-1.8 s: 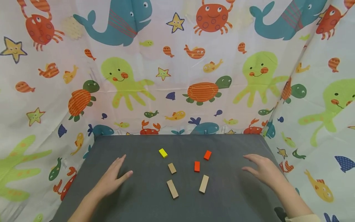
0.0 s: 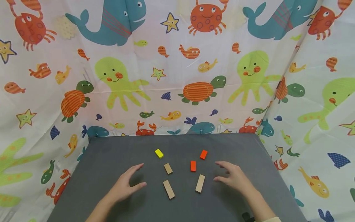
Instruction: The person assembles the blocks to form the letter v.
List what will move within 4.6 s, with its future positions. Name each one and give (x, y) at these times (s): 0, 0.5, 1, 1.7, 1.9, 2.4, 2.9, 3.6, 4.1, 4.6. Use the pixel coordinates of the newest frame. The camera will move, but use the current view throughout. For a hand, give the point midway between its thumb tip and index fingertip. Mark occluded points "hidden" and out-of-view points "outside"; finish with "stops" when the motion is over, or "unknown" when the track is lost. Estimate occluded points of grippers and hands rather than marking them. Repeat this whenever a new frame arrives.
left hand: (147, 172) (151, 174) (154, 175) (161, 180) (163, 181) (169, 184) (171, 186) (173, 187) (177, 186) (178, 187)
right hand: (215, 171) (212, 173) (207, 176) (204, 177) (203, 178) (202, 179) (201, 180) (201, 182) stops

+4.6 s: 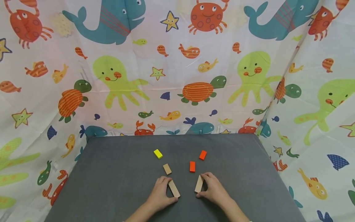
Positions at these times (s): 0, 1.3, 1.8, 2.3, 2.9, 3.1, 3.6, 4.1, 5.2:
long plain wooden block: (199, 184) (195, 182) (192, 183) (189, 185) (185, 186) stops
right hand: (199, 184) (195, 183) (192, 184) (189, 186) (186, 187) (186, 187) (186, 187) (188, 180) (193, 167)

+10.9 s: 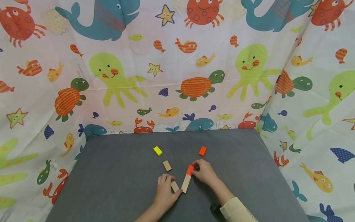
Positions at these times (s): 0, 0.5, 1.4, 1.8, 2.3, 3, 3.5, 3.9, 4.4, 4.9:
right hand: (192, 168) (193, 163) (199, 155) (201, 152) (204, 151) (204, 151) (204, 151) (204, 151) (203, 151) (200, 151)

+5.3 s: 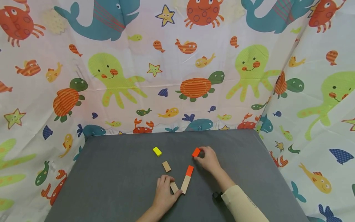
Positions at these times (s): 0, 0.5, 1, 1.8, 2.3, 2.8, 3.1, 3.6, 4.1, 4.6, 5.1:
small red-orange block: (196, 152) (194, 153) (193, 156) (193, 160) stops
right hand: (198, 153) (196, 153) (195, 156) (195, 159) (195, 160) (195, 161) (195, 159) (195, 159) (195, 159) (193, 159) (192, 163)

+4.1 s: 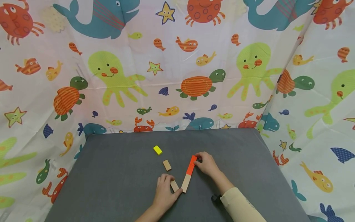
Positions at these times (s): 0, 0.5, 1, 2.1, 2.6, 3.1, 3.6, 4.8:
left hand: (181, 183) (181, 184) (180, 184) (178, 179) (172, 172) (169, 166) stops

